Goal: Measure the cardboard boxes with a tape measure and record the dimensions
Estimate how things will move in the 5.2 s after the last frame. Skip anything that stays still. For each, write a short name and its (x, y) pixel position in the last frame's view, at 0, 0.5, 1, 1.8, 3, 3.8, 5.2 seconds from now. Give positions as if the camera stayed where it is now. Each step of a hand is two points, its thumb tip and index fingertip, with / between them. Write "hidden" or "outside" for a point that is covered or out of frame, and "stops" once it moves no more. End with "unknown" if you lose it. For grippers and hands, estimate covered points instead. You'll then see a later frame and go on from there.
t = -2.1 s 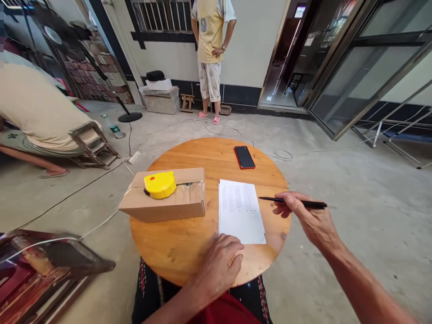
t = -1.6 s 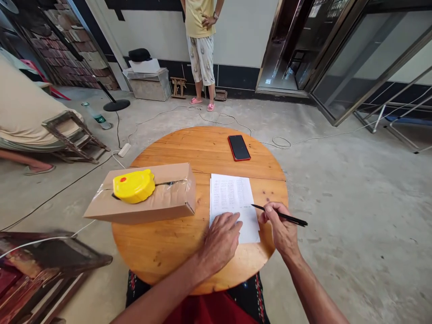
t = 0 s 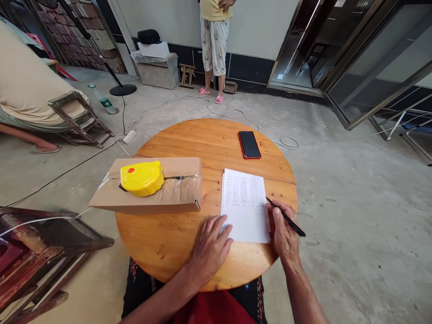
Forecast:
black pen: (286, 217) (279, 220) (250, 201) (247, 204) (245, 211) stops
left hand: (226, 237)/(233, 229) (227, 237)/(232, 229) (228, 238)/(233, 228) (230, 239)/(235, 229) (226, 226)/(231, 220) stops
right hand: (275, 211)/(273, 204) (270, 213)/(268, 206) (238, 196)/(236, 199) (235, 199)/(233, 203) (231, 205)/(229, 207) stops

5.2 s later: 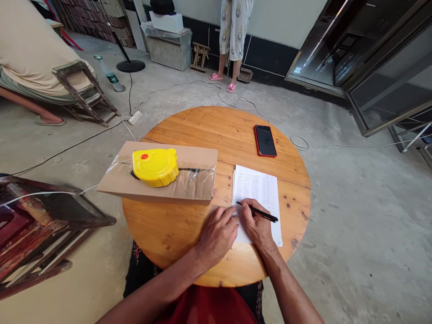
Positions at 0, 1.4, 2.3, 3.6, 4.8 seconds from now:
black pen: (258, 212) (262, 211) (259, 211) (262, 211) (268, 211)

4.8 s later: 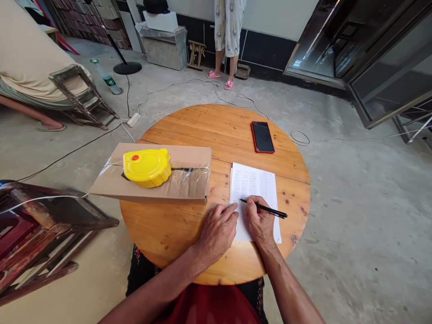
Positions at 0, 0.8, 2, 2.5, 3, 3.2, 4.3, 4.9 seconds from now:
black pen: (264, 208) (260, 208) (266, 208) (253, 202) (252, 194) stops
yellow tape measure: (146, 167) (146, 167) (146, 167) (146, 167) (146, 167) (146, 167) (156, 157) (233, 189)
brown cardboard box: (155, 175) (155, 175) (155, 175) (155, 175) (155, 175) (155, 175) (153, 183) (163, 177)
left hand: (233, 222)/(240, 217) (234, 222)/(241, 217) (233, 222)/(240, 217) (233, 223)/(238, 222) (239, 236)/(236, 227) (239, 229)/(237, 222) (101, 195)/(99, 178) (103, 181)/(113, 164)
right hand: (250, 199)/(245, 202) (246, 200)/(242, 203) (252, 199)/(249, 195) (262, 197)/(248, 187) (273, 217)/(270, 204) (273, 210)/(269, 199) (134, 177)/(153, 144) (243, 186)/(235, 172)

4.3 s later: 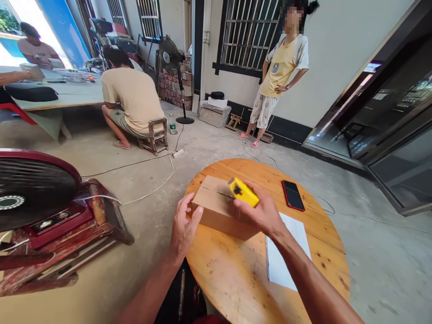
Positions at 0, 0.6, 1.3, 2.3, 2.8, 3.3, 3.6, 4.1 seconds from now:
yellow tape measure: (244, 193) (290, 228) (315, 284) outside outside (347, 280) (299, 217) (292, 209)
brown cardboard box: (224, 209) (227, 206) (238, 215) stops
left hand: (199, 206)/(193, 195) (203, 198)/(201, 188) (215, 250)/(212, 236) (211, 257)/(204, 263) (219, 263)/(210, 269) (224, 234)/(228, 223) (226, 223)/(229, 213) (226, 224)/(228, 214)
right hand: (236, 201)/(240, 184) (302, 226)/(290, 216) (328, 305)/(300, 263) outside outside (357, 286)/(315, 254) (297, 222)/(277, 212) (290, 217)/(274, 212)

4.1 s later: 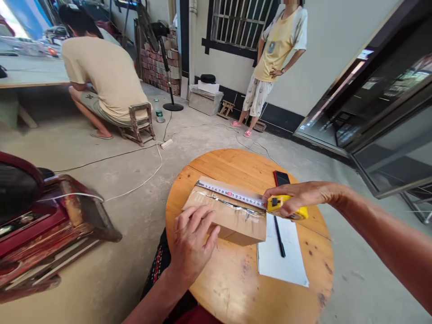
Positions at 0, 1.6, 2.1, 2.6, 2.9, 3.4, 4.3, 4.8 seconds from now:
yellow tape measure: (286, 206) hidden outside outside outside (288, 232) (268, 305) (248, 295)
brown cardboard box: (226, 214) (227, 207) (226, 211) (226, 212) (226, 212) (226, 196) (230, 207) (228, 206)
left hand: (215, 225)/(217, 213) (217, 218)/(220, 210) (201, 217)/(204, 208) (197, 216)/(199, 206) (197, 216)/(199, 207) (207, 175)/(206, 166) (190, 207)/(186, 191) (196, 214)/(194, 198)

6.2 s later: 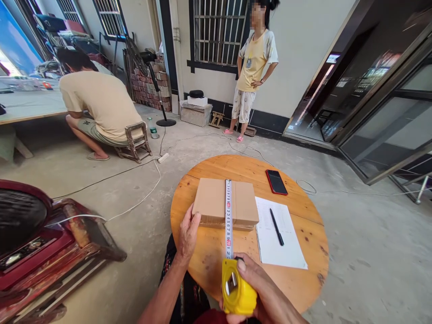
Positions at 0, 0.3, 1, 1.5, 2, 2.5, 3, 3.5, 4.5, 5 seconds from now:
black pen: (277, 227) (277, 227) (277, 227) (277, 227) (277, 227) (277, 227) (283, 223) (305, 239) (315, 238) (292, 232)
yellow tape measure: (238, 288) (236, 289) (263, 323) (257, 270) (227, 196) stops
brown cardboard box: (225, 203) (225, 204) (226, 206) (226, 206) (226, 206) (224, 204) (213, 201) stops
left hand: (198, 212)/(198, 202) (198, 211)/(200, 201) (191, 212)/(190, 203) (226, 255)/(230, 245) (194, 239)/(189, 227) (202, 227)/(193, 215) (192, 233)/(179, 218) (266, 283)/(273, 269) (268, 255)/(272, 251) (266, 252)/(272, 244)
right hand: (238, 260)/(227, 265) (235, 260)/(224, 263) outside/(243, 313) (256, 292)/(248, 246) (225, 210)/(222, 186) (252, 228)/(254, 214) (276, 230)/(274, 229) (301, 241)/(293, 235) (298, 231)/(296, 236) (274, 229)/(273, 233)

